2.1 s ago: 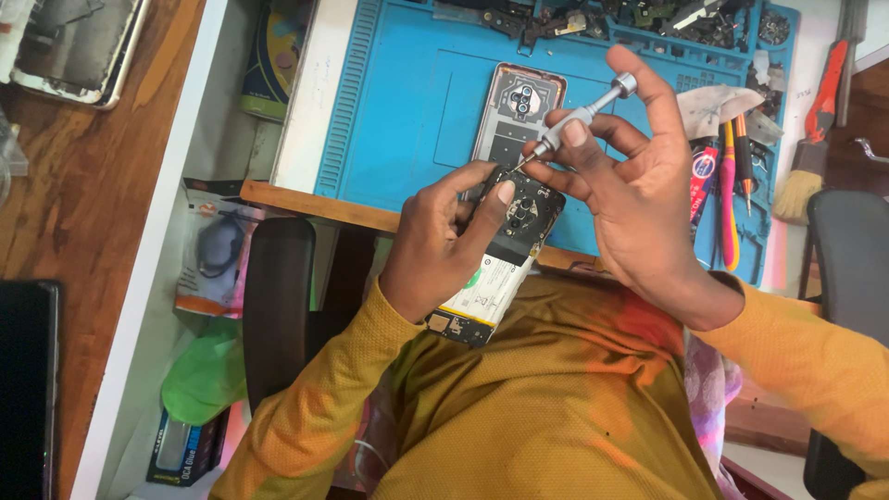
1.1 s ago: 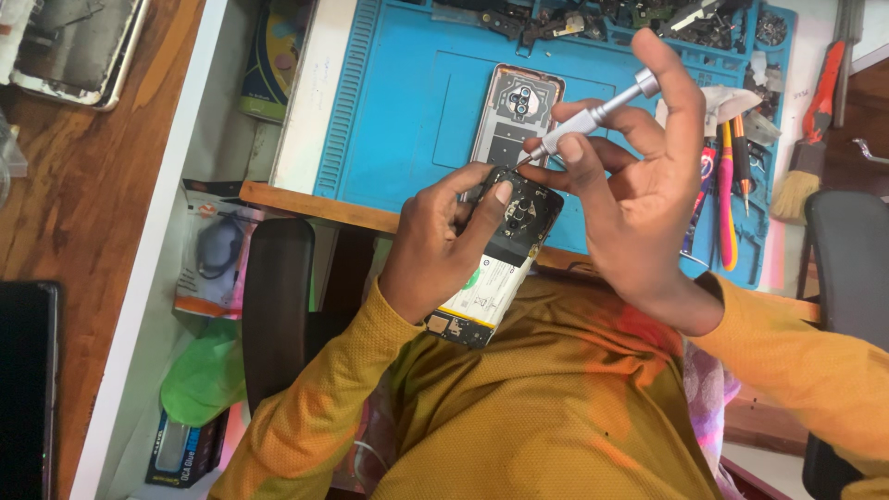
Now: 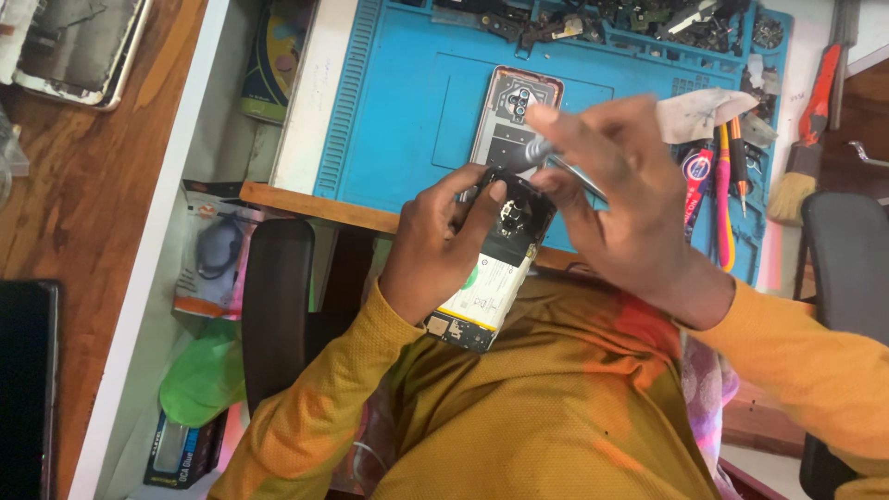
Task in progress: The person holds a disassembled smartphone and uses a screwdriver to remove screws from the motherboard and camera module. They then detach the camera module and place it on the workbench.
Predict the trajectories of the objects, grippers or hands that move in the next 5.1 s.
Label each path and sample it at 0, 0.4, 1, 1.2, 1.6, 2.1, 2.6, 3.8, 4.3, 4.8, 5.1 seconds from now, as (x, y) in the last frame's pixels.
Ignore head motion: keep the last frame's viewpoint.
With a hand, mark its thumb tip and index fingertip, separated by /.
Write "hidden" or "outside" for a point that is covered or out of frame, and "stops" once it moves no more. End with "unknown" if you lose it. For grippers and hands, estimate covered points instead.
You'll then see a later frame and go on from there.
opened smartphone with exposed battery: (489, 261) (490, 263) (492, 265) (493, 266) (491, 266) (489, 267) (489, 255) (453, 215) (458, 221) stops
silver precision screwdriver: (533, 151) (521, 152) (519, 145) (516, 161) (517, 151) (513, 151) (589, 92) (593, 107) (567, 129) (563, 134) (562, 134)
left hand: (503, 190)/(499, 182) (499, 193)/(494, 183) (500, 192)/(495, 182) (500, 194)/(494, 181) (500, 193)/(495, 184) (496, 189)/(491, 181) (485, 187)/(488, 185) (469, 178)/(448, 130) (479, 180)/(451, 136) stops
right hand: (542, 175)/(543, 110) (539, 166)/(518, 118) (525, 160)/(524, 98) (505, 181)/(508, 135) (520, 159)/(513, 110) (514, 168)/(514, 113) (550, 125)/(638, 34) (578, 115)/(631, 36) (551, 156)/(620, 46) (549, 158)/(607, 56) (547, 157)/(607, 57)

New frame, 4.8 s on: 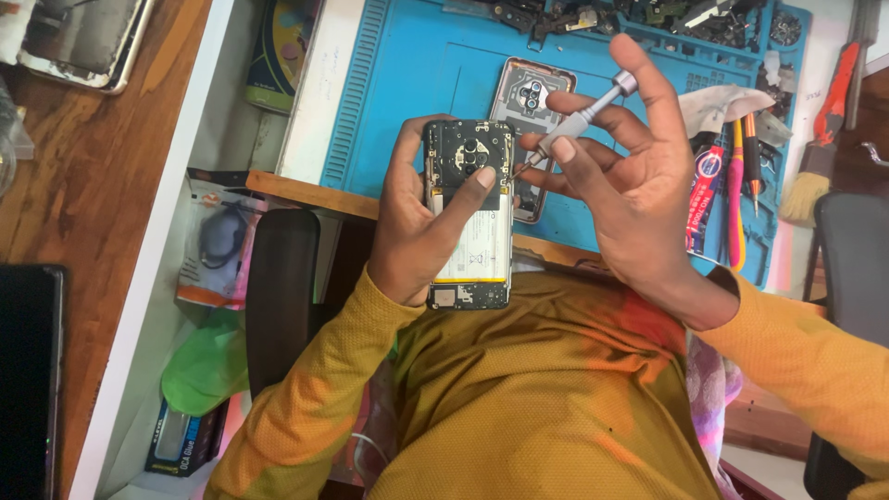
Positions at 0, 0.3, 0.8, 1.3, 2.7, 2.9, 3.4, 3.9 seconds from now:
silver precision screwdriver: (576, 124) (575, 125) (575, 129) (575, 132) (554, 170) (554, 151) (563, 165) (542, 176)
right hand: (562, 149)/(624, 42) (560, 148)/(623, 44) (555, 158)/(630, 47) (551, 162)/(634, 49) (552, 174)/(514, 169) (551, 173)/(522, 153) (531, 198)/(524, 160) (513, 204)/(520, 159)

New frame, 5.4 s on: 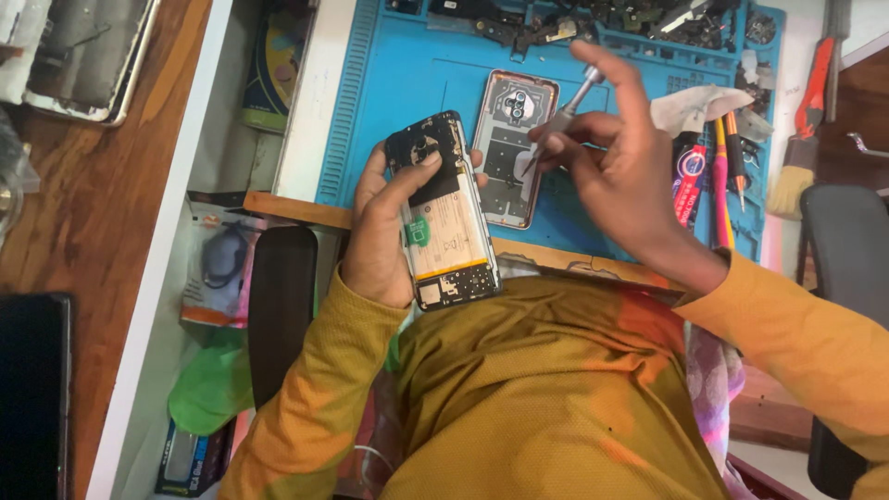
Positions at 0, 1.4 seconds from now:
opened smartphone with exposed battery: (442, 211) (484, 242)
left hand: (433, 157)/(439, 135) (423, 148)/(508, 136)
right hand: (554, 138)/(583, 47) (549, 153)/(612, 61)

